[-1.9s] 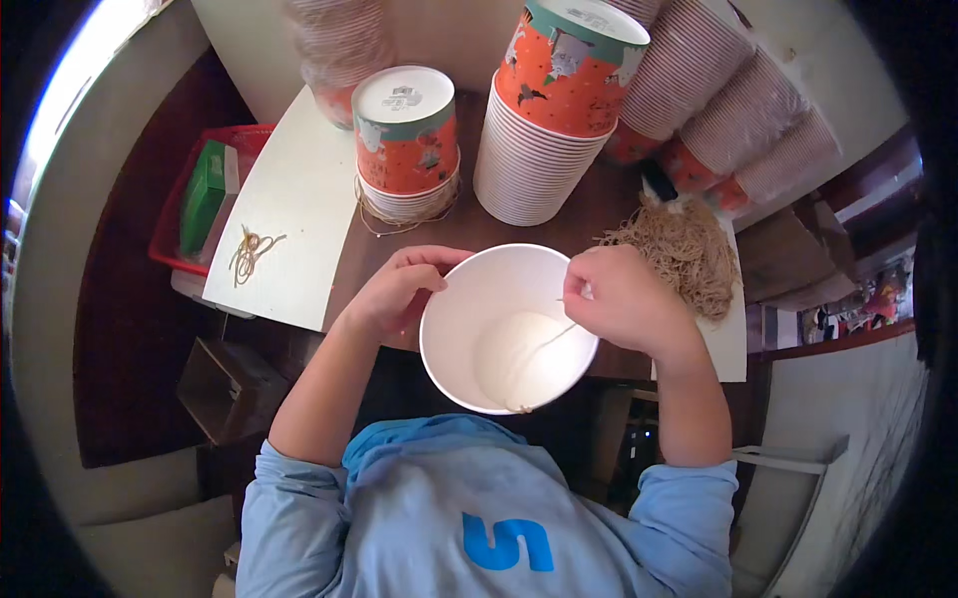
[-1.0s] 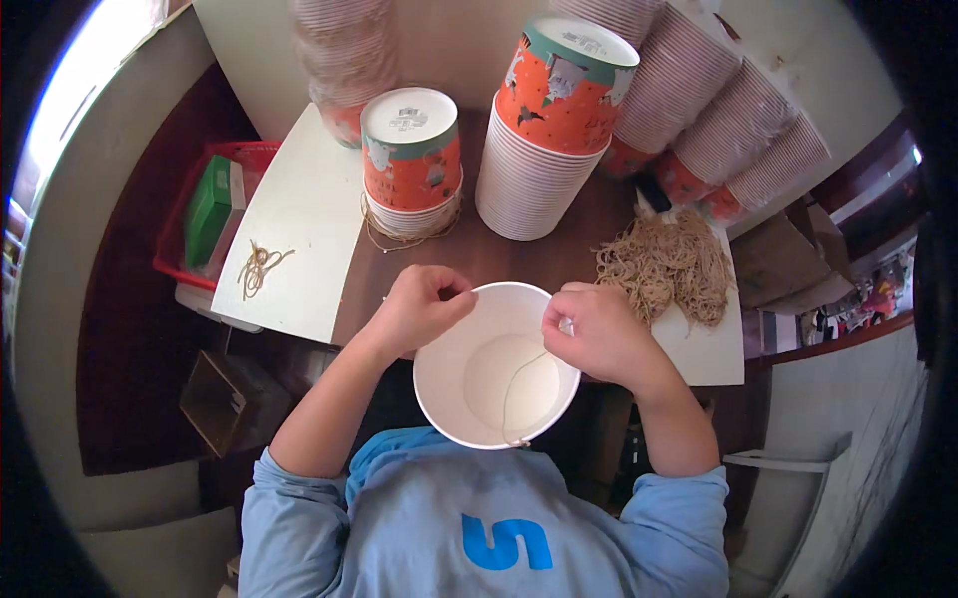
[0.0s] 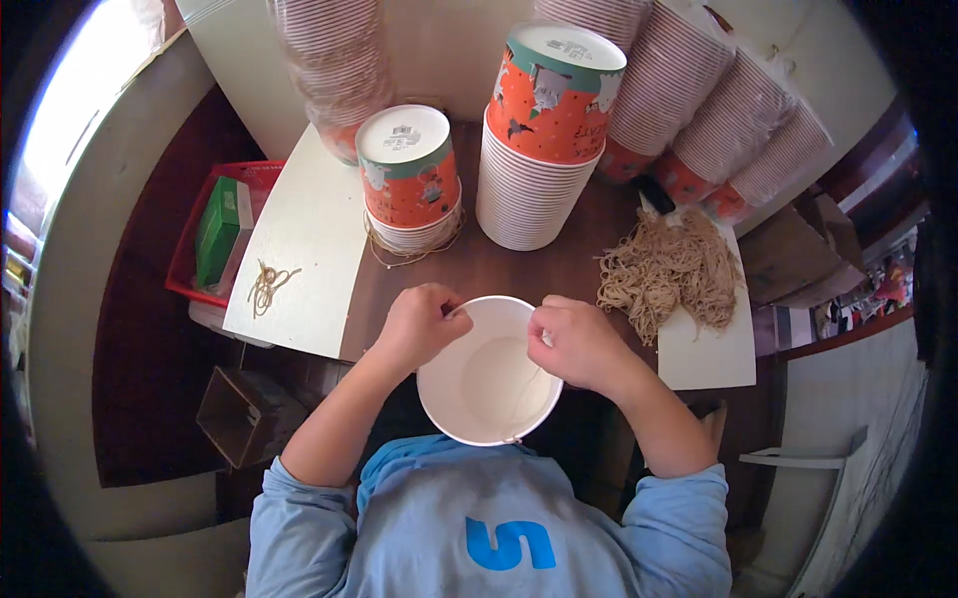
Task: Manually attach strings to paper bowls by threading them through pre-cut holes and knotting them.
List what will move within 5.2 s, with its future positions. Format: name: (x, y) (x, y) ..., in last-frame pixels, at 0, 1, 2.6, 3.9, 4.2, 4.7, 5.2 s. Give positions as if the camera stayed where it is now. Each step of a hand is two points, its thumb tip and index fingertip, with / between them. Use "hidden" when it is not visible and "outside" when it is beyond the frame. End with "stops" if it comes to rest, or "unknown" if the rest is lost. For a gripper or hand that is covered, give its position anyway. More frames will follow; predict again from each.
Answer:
orange and green paper bowl: (489, 371) (504, 350) (526, 317) (541, 319) (537, 310) (522, 327) (528, 321)
tan twine string: (527, 386) (526, 357) (572, 316) (586, 317) (569, 301) (486, 343) (467, 361)
left hand: (461, 315)/(455, 312) (477, 325)/(456, 299) (457, 360)/(456, 348) (464, 384)/(466, 389) (482, 357)/(489, 358) (462, 363)/(470, 361) (458, 367)/(465, 364)
right hand: (535, 339)/(539, 337) (530, 307)/(534, 303) (490, 340)/(494, 341) (534, 390)/(541, 374) (499, 383)/(502, 370) (507, 354)/(514, 346) (492, 375)/(497, 369)

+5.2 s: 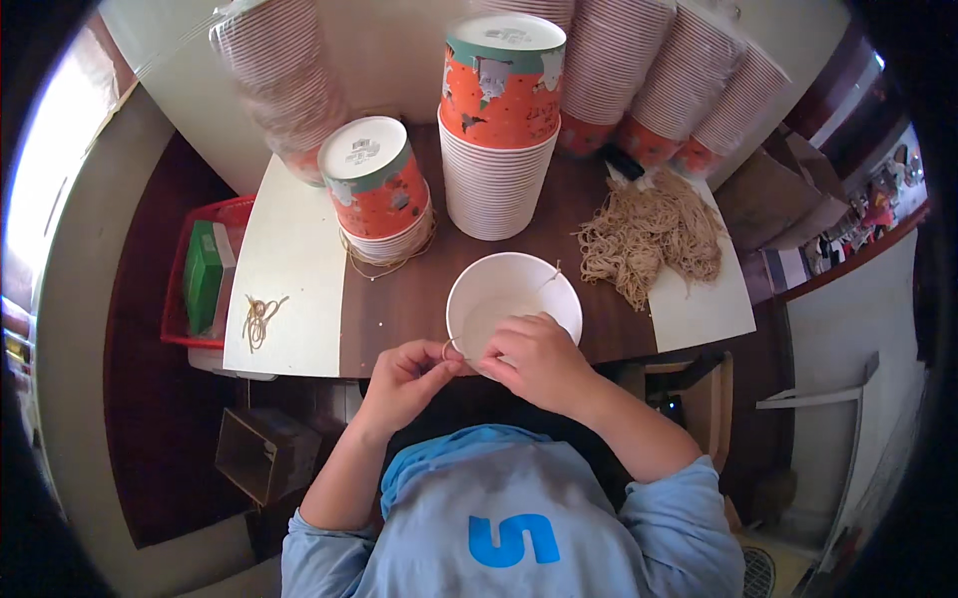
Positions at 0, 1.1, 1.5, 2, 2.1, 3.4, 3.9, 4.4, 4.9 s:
orange and green paper bowl: (513, 306) (509, 304) (467, 290) stops
left hand: (453, 364)/(460, 359) (455, 373)/(452, 370) (460, 370)/(455, 366) (456, 370)/(451, 365) (460, 372)/(456, 366) (454, 368)/(459, 363) (457, 369)/(460, 363) (464, 371)/(465, 362) (473, 371)/(475, 365)
right hand: (488, 365)/(492, 358) (481, 387)/(481, 380) (473, 372)/(461, 365) (478, 357)/(463, 357) (480, 358)/(464, 359) (486, 362)/(479, 358) (488, 372)/(487, 357) (490, 378)/(493, 373) (496, 376)/(497, 371)

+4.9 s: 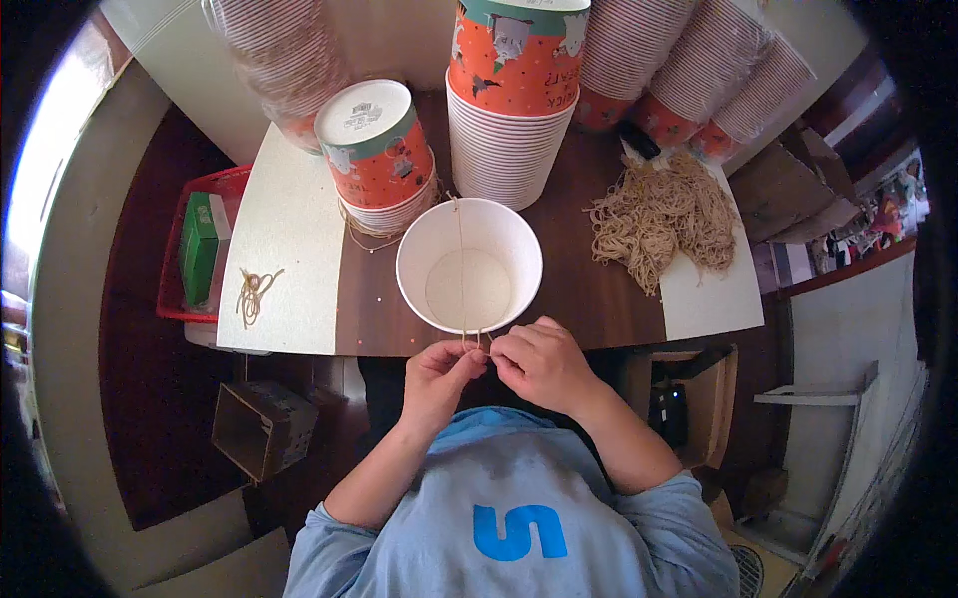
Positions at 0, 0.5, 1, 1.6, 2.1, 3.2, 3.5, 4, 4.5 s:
orange and green paper bowl: (469, 266) (469, 266) (469, 265) (469, 263) (476, 262) (300, 137) (363, 96) (368, 136) (373, 137)
orange and green paper bowl: (516, 51) (516, 51) (516, 51) (516, 51) (516, 51) (516, 51) (516, 51) (514, 42) outside
tan twine string: (464, 329) (463, 329) (463, 328) (464, 331) (451, 328) (349, 287) hidden hidden hidden
left hand: (477, 354)/(479, 347) (466, 349)/(470, 347) (459, 347)/(468, 346) (471, 358)/(465, 350) (437, 347)/(431, 345) (336, 255)/(227, 164) (379, 157)/(301, 109) (396, 221)/(343, 180) (464, 333)/(451, 300)
right hand: (501, 360)/(502, 355) (505, 357)/(505, 350) (494, 361)/(496, 354) (492, 363)/(491, 343) (493, 335)/(491, 327) (450, 185)/(430, 88) (397, 126)/(419, 89) (518, 49)/(534, 11) outside

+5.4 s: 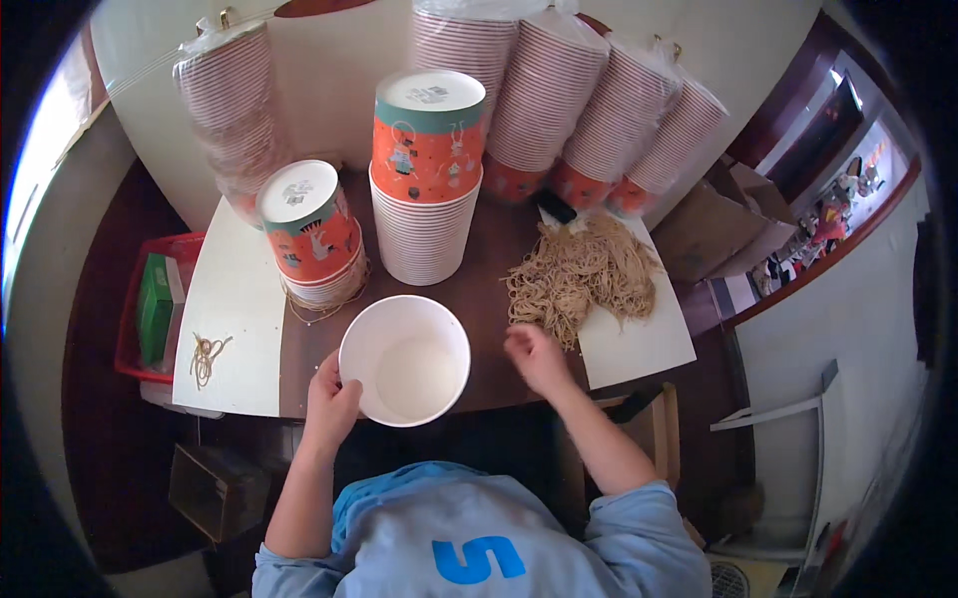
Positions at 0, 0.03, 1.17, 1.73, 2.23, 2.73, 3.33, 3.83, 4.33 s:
orange and green paper bowl: (404, 360) (402, 359) (402, 361) (402, 361) (402, 361) (402, 361) (402, 361) (402, 361) (431, 371)
tan twine string: hidden hidden (489, 323) (416, 281) (482, 425) (436, 444) (448, 428) (455, 446) (477, 370)
left hand: (356, 385)/(361, 349) (355, 384)/(359, 349) (473, 325)/(470, 302) (327, 289)/(338, 292) (457, 445)/(463, 433) (398, 438)/(429, 452) (429, 468)/(436, 469) (431, 449)/(441, 439) (412, 323)/(417, 310)
right hand: (506, 341)/(509, 331) (513, 328)/(516, 320) (495, 333)/(491, 330) (566, 308)/(563, 307) (483, 468)/(457, 370) (448, 449)/(442, 440) (451, 463)/(445, 456) (457, 440)/(456, 435) (479, 368)/(478, 368)

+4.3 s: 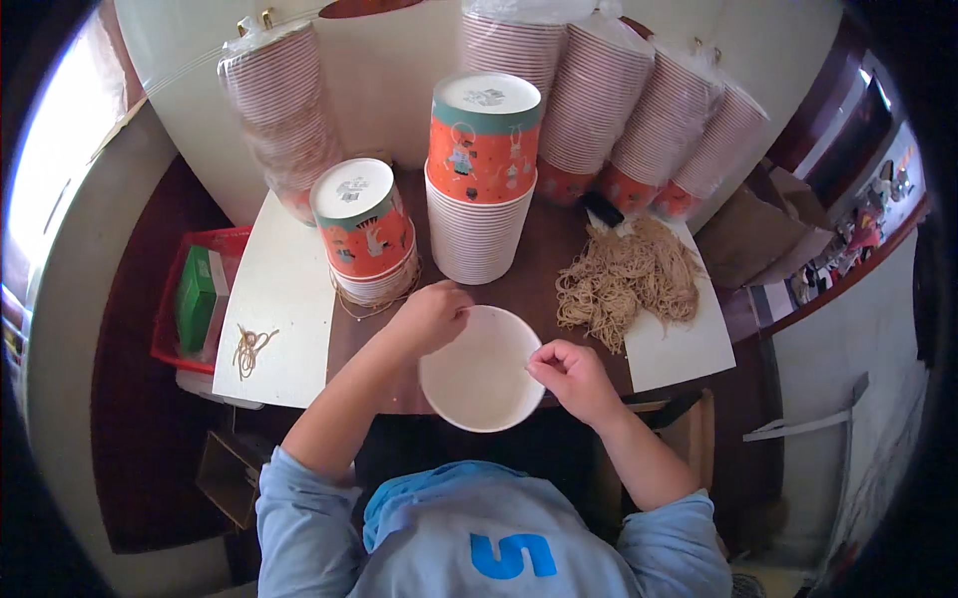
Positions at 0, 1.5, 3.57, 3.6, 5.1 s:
orange and green paper bowl: (482, 368) (489, 372) (497, 325) (499, 326) (459, 315)
tan twine string: (528, 368) (526, 342) (469, 392) (471, 393) (456, 382)
left hand: (465, 321)/(470, 308) (416, 373)/(424, 366) (462, 421)/(461, 419) (466, 424)/(463, 418) (451, 390)/(454, 393)
right hand: (531, 366)/(530, 366) (445, 367)/(447, 367) (475, 421)/(479, 416) (472, 418)/(477, 415) (466, 378)/(452, 380)

